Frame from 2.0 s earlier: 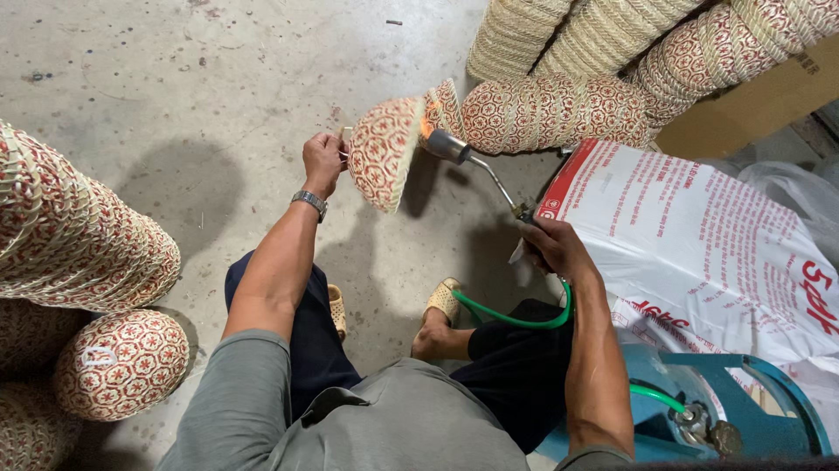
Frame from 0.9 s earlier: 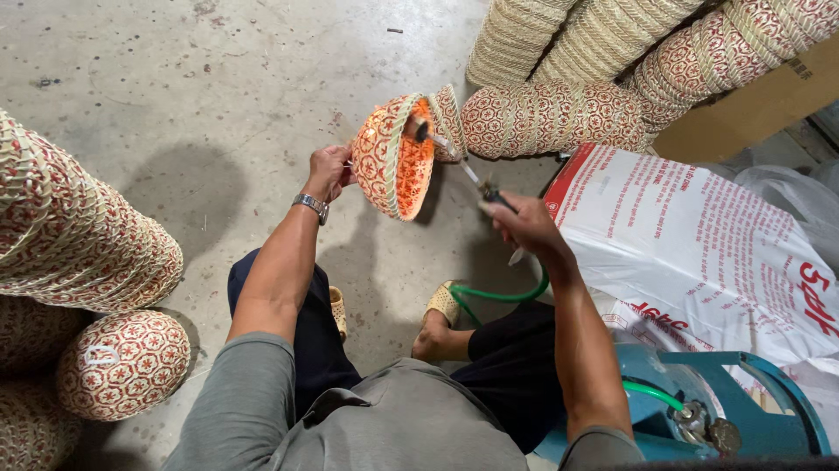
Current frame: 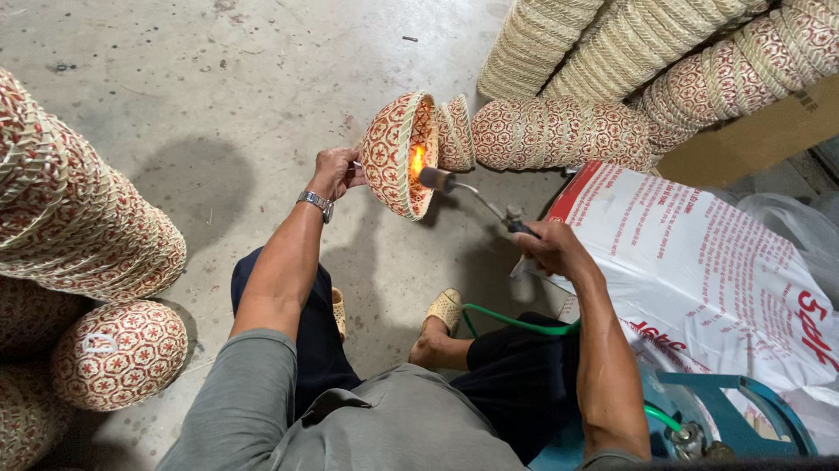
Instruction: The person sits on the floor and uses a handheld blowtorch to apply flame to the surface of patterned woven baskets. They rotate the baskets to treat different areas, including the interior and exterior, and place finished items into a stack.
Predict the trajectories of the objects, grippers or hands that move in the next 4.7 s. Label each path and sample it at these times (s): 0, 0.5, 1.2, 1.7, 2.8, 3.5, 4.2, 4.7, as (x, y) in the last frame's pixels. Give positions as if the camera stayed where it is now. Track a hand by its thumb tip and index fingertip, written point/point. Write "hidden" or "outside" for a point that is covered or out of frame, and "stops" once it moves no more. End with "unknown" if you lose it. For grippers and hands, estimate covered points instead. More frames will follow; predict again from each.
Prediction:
gas blowtorch with green hose: (480, 195) (475, 169) (516, 163) (525, 159) (487, 180) (494, 177) (477, 178) (464, 184)
red-patterned woven basket: (399, 154) (399, 160) (397, 152) (446, 175) (376, 151) (362, 129) (357, 130) (352, 128)
left hand: (356, 148)/(360, 155) (357, 154)/(361, 160) (354, 156)/(365, 160) (398, 178)/(412, 180) (346, 124)/(346, 142) (293, 109)/(318, 108) (314, 113)/(324, 129) (300, 122)/(315, 117)
right hand: (515, 235)/(526, 253) (509, 218)/(516, 231) (526, 214)/(527, 236) (491, 202)/(490, 208) (524, 238)/(531, 259) (520, 231)/(529, 255) (502, 229)/(513, 252) (488, 235)/(498, 258)

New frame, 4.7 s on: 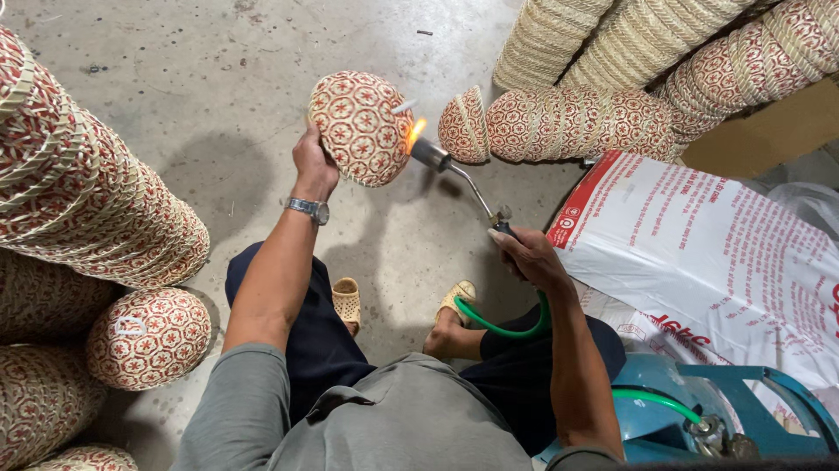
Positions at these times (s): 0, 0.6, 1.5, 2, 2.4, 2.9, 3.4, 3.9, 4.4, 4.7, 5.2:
gas blowtorch with green hose: (472, 182) (461, 199) (465, 176) (469, 199) (464, 181) (472, 207) (514, 157) (496, 163) (503, 136) (493, 129) (523, 148)
red-patterned woven basket: (361, 128) (353, 129) (373, 153) (365, 134) (371, 136) (367, 131) (289, 110) (169, 294) (123, 334) (128, 336) (108, 335)
left hand: (309, 123)/(324, 118) (309, 132)/(319, 122) (348, 134)/(355, 145) (318, 129)/(330, 124) (345, 135)/(355, 139) (316, 128)/(331, 121) (250, 121)/(258, 125) (123, 338)/(123, 325) (98, 391)/(92, 381) (92, 400)/(100, 394) (101, 333)/(59, 329)
right hand: (496, 234)/(507, 257) (486, 240)/(499, 265) (502, 224)/(515, 245) (501, 241)/(515, 264) (495, 227)/(506, 249) (499, 239)/(513, 260) (523, 200)/(525, 220) (509, 205)/(510, 221) (519, 185)/(522, 198) (520, 178)/(522, 191) (520, 186)/(521, 200)

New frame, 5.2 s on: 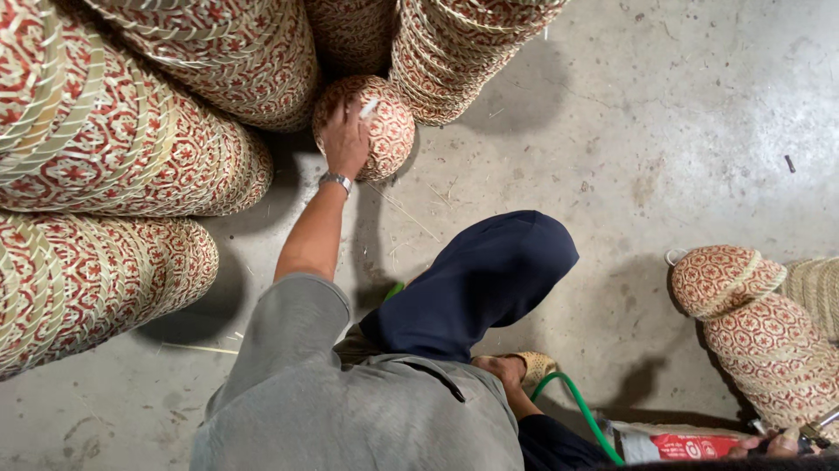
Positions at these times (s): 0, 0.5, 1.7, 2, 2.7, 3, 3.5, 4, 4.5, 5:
gas blowtorch with green hose: (819, 424) outside outside outside (699, 379) (664, 363) (675, 400) (745, 404) (780, 392) (785, 390)
red-patterned woven basket: (368, 127) (334, 106) stops
red-patterned woven basket: hidden hidden (711, 269) (677, 248) (572, 327) (557, 330) (612, 317) (705, 230) (682, 224) (684, 192)
red-patterned woven basket: (720, 280) (720, 280) (730, 247) (726, 275) (706, 425) (687, 436) (711, 444) stops
left hand: (367, 121)/(357, 91) (428, 153)/(422, 112) (683, 280)/(681, 278) (638, 278)/(637, 274) (591, 344)/(585, 349) (579, 345)/(565, 349) (601, 325)/(582, 324) (712, 194)/(691, 199) (696, 158)/(677, 172) (675, 116)/(679, 130)
right hand: (760, 435)/(741, 441) outside outside outside (628, 364)/(653, 391) (596, 353)/(617, 378) (621, 385)/(625, 406) (698, 462)/outside (745, 463)/outside (757, 469)/outside

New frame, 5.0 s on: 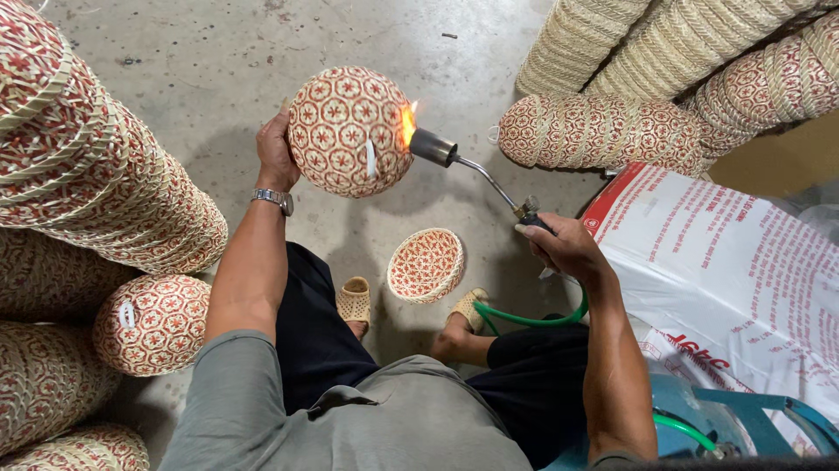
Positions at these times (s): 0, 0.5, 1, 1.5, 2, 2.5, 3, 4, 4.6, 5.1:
gas blowtorch with green hose: (486, 175) (499, 183) (544, 185) (594, 192) (603, 193) (612, 177) (605, 175) (595, 169) (601, 179) (561, 202)
red-patterned woven basket: (350, 132) (371, 127) (425, 123) (511, 70) (540, 82) (521, 119) (476, 131) (451, 149) (457, 112) (452, 107)
left hand: (282, 107)/(299, 109) (302, 109)/(333, 103) (376, 118)/(394, 116) (465, 73)/(483, 75) (516, 85)/(525, 79) (499, 111)/(502, 105) (446, 99)/(452, 97) (406, 107)/(420, 104) (397, 106)/(422, 96) (394, 104)/(410, 96)
right hand: (525, 227)/(536, 246) (526, 230)/(539, 251) (562, 237)/(569, 260) (602, 249)/(596, 271) (606, 249)/(602, 272) (623, 235)/(617, 257) (621, 231)/(621, 256) (630, 226)/(628, 252) (626, 242)/(624, 264) (592, 253)/(595, 277)

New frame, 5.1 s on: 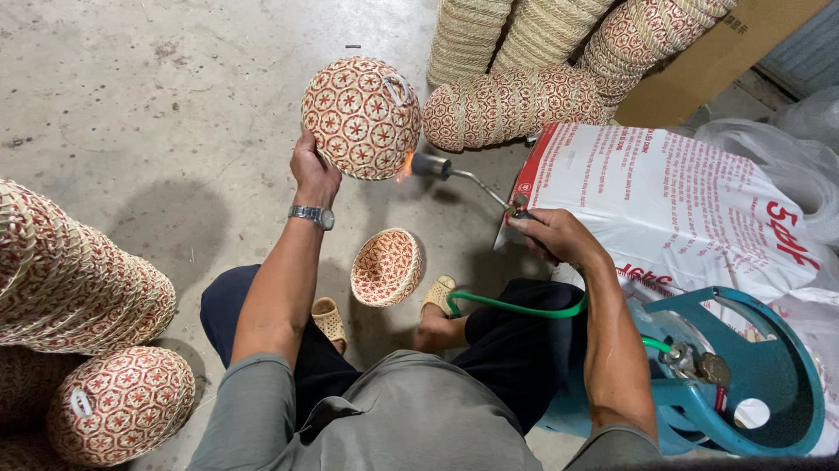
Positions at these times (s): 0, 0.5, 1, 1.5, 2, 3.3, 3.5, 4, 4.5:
gas blowtorch with green hose: (480, 183) (504, 150) (475, 171) (492, 168) (481, 148) (503, 132) (517, 133) (509, 137) (463, 174)
red-patterned woven basket: (362, 118) (374, 138) (367, 142) (370, 124) (390, 143) (409, 157) (431, 167) (449, 222) (443, 182)
left hand: (304, 128)/(318, 117) (329, 120)/(339, 116) (329, 130)/(337, 123) (322, 114)/(332, 104) (377, 151)/(375, 135) (423, 223)/(439, 205) (451, 235)/(463, 217) (424, 174)/(411, 154) (396, 188)/(404, 186)
right hand: (519, 222)/(528, 244) (539, 193)/(545, 214) (514, 212)/(519, 227) (523, 207)/(536, 229) (513, 193)/(526, 213) (485, 186)/(493, 204) (480, 186)/(491, 195) (497, 206)/(513, 206) (494, 222)/(501, 231)

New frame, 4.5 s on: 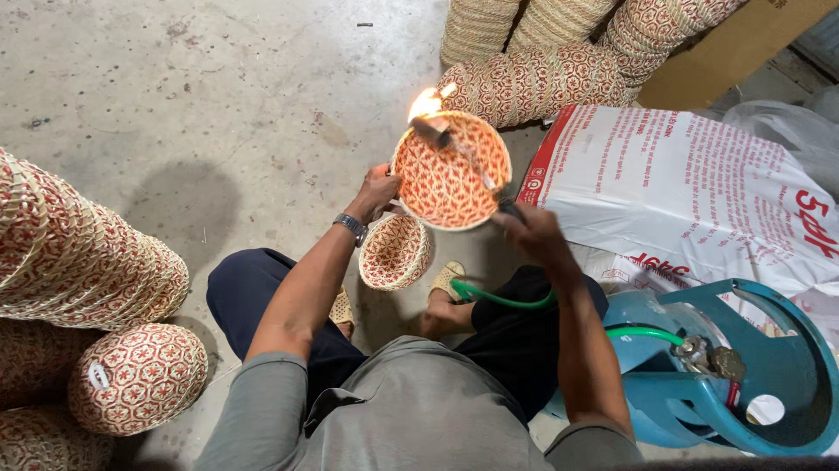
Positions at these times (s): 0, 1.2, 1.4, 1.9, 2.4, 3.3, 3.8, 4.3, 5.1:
gas blowtorch with green hose: (472, 162) (449, 181) (467, 162) (479, 164) (473, 182) (477, 153) (485, 145) (478, 144) (503, 122)
red-patterned woven basket: (451, 170) (396, 106) (393, 106) (388, 104) (384, 101) (418, 129) (413, 148) (412, 158) (405, 171)
left hand: (403, 176)/(411, 174) (377, 158)/(354, 139) (375, 162)/(349, 143) (372, 160)/(346, 143) (371, 158)/(348, 143) (381, 164)/(376, 156) (365, 154)/(368, 145) (370, 161)/(359, 152) (408, 218)/(410, 209)
right hand: (502, 212)/(509, 222) (481, 225)/(494, 225) (482, 210)/(495, 218) (492, 218)/(505, 225) (494, 229)/(509, 238) (488, 206)/(502, 218) (500, 197)/(512, 210) (494, 195)/(506, 207) (475, 181)/(495, 197)

